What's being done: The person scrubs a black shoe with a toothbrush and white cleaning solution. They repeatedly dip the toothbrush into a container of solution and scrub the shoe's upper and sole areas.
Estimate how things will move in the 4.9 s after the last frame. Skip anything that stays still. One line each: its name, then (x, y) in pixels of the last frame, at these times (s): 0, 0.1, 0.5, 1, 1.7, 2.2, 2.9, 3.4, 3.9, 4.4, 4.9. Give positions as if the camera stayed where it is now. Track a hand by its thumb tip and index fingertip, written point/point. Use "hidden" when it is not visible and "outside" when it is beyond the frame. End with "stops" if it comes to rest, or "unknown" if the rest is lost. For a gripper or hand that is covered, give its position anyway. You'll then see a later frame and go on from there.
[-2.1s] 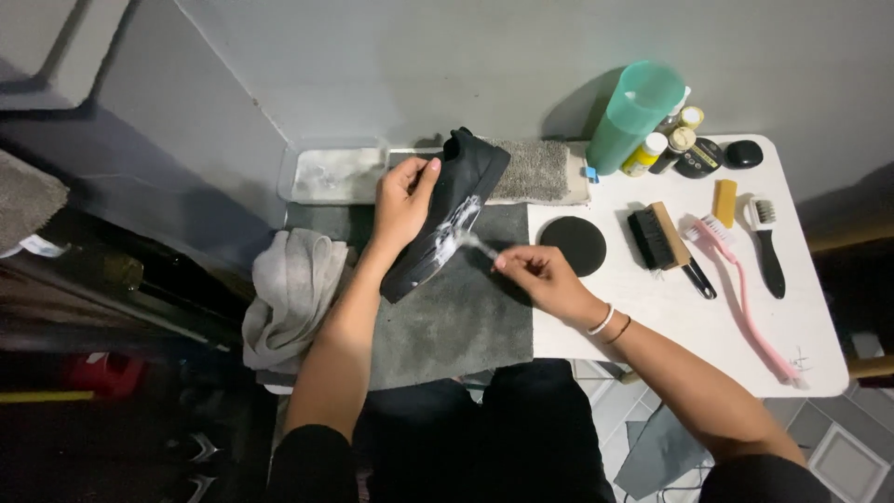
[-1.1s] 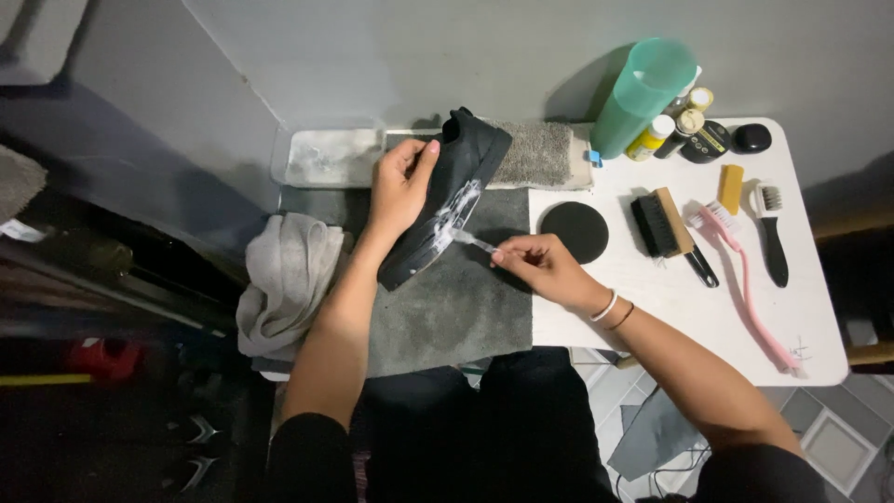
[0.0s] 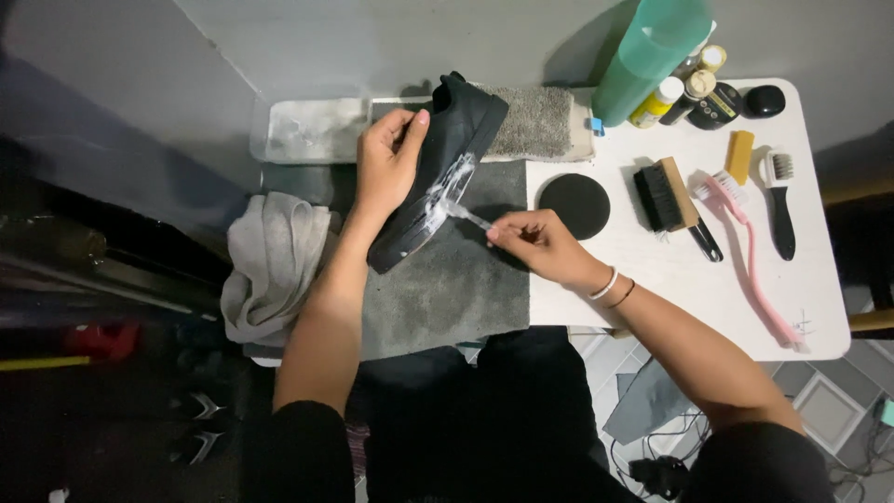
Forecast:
clear toothbrush: (476, 221) (487, 213) (493, 198) (485, 206) (487, 200) (486, 200) (492, 197) (486, 202) (487, 207) (490, 194) (476, 220)
left hand: (423, 116)/(429, 135) (422, 117)/(429, 136) (423, 116)/(428, 135) (421, 116)/(428, 133) (327, 367)/(322, 368) unknown

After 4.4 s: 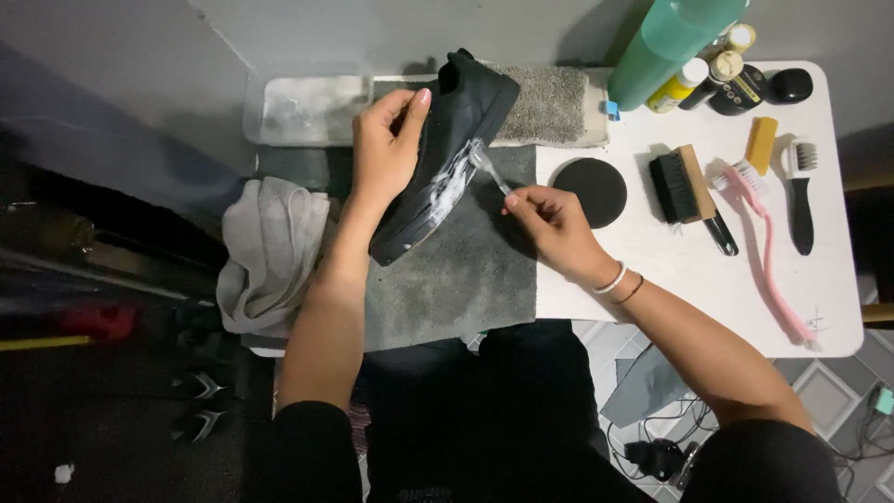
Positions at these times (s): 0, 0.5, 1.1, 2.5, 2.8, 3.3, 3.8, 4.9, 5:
black shoe: (446, 154) (446, 154) (450, 155) (437, 153) (438, 152) (438, 151) (447, 164) (460, 192) (461, 191)
clear toothbrush: (499, 182) (483, 209) (475, 224) (495, 193) (484, 213) (491, 201) (527, 135) (396, 100) (409, 101)
left hand: (425, 95)/(428, 121) (427, 94)/(430, 119) (431, 94)/(426, 127) (412, 93)/(404, 128) (411, 93)/(402, 128) (411, 94)/(403, 129) (434, 103)/(440, 118) (459, 123)/(463, 129) (462, 124)/(463, 132)
right hand: (507, 202)/(504, 222) (493, 225)/(493, 247) (485, 241)/(484, 258) (507, 210)/(493, 223) (498, 230)/(487, 245) (505, 219)/(495, 242) (542, 157)/(522, 177) (416, 84)/(411, 96) (420, 84)/(419, 87)

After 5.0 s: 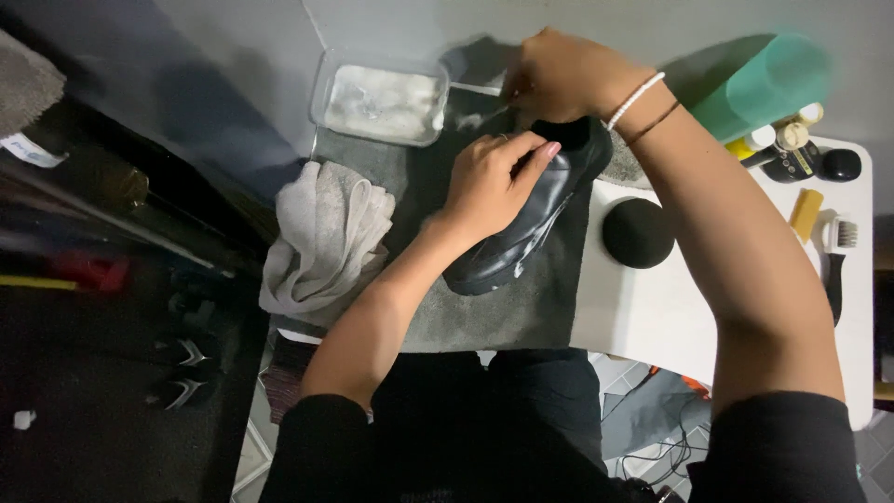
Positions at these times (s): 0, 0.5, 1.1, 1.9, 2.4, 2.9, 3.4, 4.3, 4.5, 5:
black shoe: (532, 212) (527, 211) (531, 209) (520, 170) stops
clear toothbrush: (487, 113) (460, 76) (504, 65) (559, 216) (565, 207) (575, 194) (561, 206) (575, 204) stops
left hand: (552, 149)/(546, 155) (549, 147)/(544, 155) (548, 146)/(543, 153) (524, 120)/(513, 132) stops
right hand: (504, 99)/(499, 101) (472, 71)/(481, 85) (529, 61)/(534, 71) (577, 238)/(577, 242) (573, 240)/(575, 249) (584, 227)/(584, 237) (582, 227)/(580, 235) (582, 234)/(578, 237) stops

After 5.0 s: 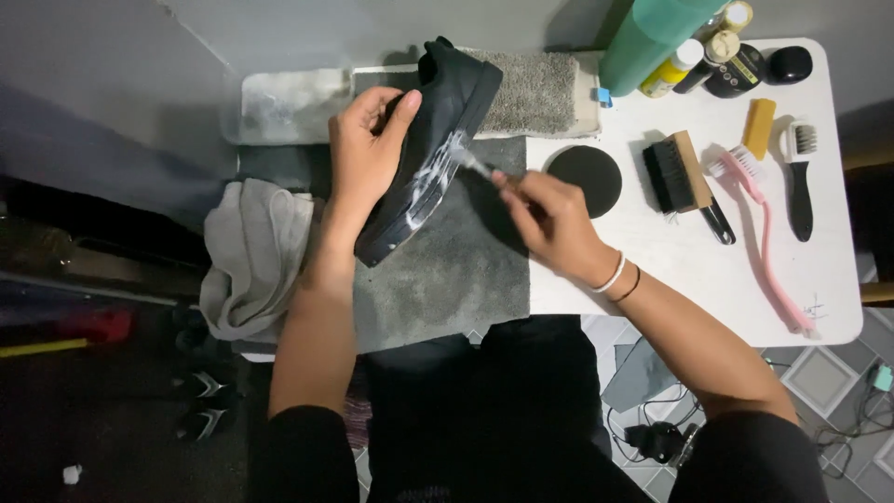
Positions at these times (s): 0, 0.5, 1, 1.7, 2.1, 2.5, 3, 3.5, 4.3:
clear toothbrush: (487, 170) (468, 202) (493, 162) (468, 209) (457, 238) (500, 161) (477, 186) (463, 215) (482, 180)
right hand: (501, 204)/(499, 208) (491, 221)/(491, 226) (509, 184)/(507, 187) (488, 231)/(494, 240) (482, 257)/(493, 264) (515, 186)/(515, 193) (492, 213)/(495, 217) (488, 231)/(496, 237) (498, 202)/(501, 210)

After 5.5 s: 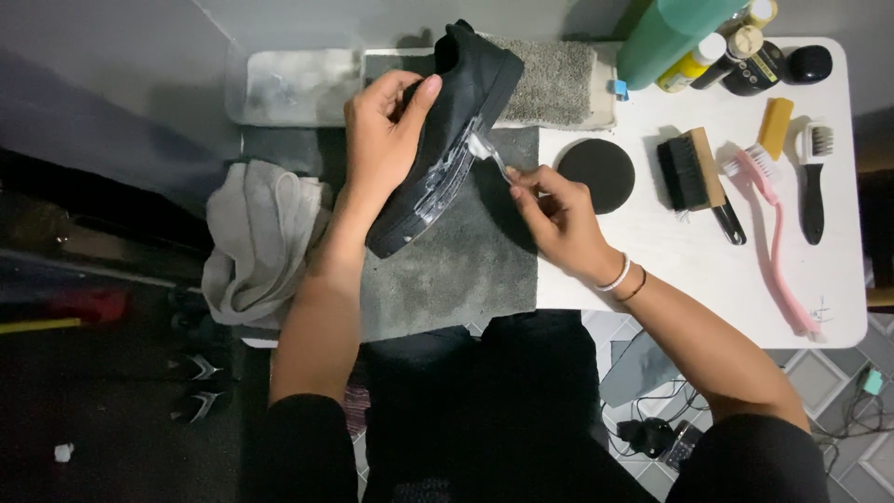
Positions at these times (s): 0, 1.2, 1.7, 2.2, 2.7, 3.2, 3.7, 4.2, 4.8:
black shoe: (446, 136) (446, 136) (449, 135) (442, 144) (433, 143) (432, 143) (443, 143) (441, 145) (452, 181)
clear toothbrush: (501, 165) (485, 179) (485, 196) (496, 180) (508, 194) (509, 183) (514, 160) (516, 160) (357, 77)
left hand: (434, 84)/(434, 98) (436, 83)/(433, 97) (438, 84)/(435, 101) (429, 80)/(425, 86) (414, 75)/(417, 95) (415, 79)/(414, 91) (424, 77)/(427, 93) (427, 78)/(433, 100) (457, 104)/(455, 112)
right hand: (512, 194)/(517, 201) (498, 210)/(498, 211) (500, 226)/(495, 222) (517, 206)/(505, 191) (531, 217)/(518, 203) (529, 204)/(518, 187) (526, 183)/(519, 173) (529, 178)/(525, 184) (389, 57)/(376, 65)

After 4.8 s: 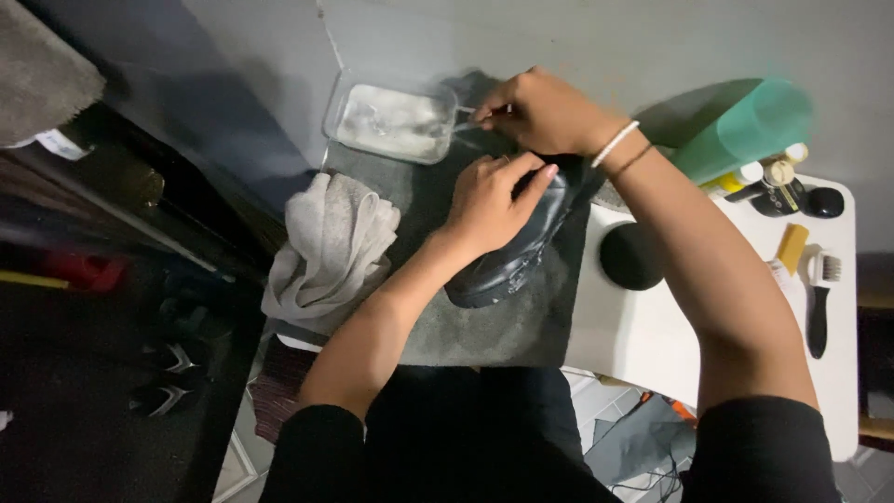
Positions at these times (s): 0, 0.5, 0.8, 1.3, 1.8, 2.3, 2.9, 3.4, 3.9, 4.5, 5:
black shoe: (527, 232) (524, 230) (527, 229) (524, 229) (525, 227) (519, 226) (501, 202) (517, 192) stops
clear toothbrush: (458, 127) (476, 135) (488, 116) (470, 111) (489, 90) (467, 80) (544, 117) (561, 237) (560, 237) (544, 258) (530, 267)
left hand: (551, 170)/(541, 176) (549, 169)/(544, 172) (552, 172)/(544, 177) (548, 170)/(542, 174) (549, 169)/(542, 172) (542, 166)/(534, 173) (515, 142)/(508, 159) (518, 142)/(512, 157) (513, 141)/(508, 165) stops
right hand: (490, 118)/(476, 122) (499, 128)/(487, 134) (509, 116)/(504, 113) (493, 110)/(503, 117) (507, 92)/(520, 101) (498, 76)/(494, 80) (567, 150)/(556, 120) (572, 254)/(571, 248) (561, 264)/(558, 265) (555, 270)/(553, 272) (548, 282)/(547, 284)

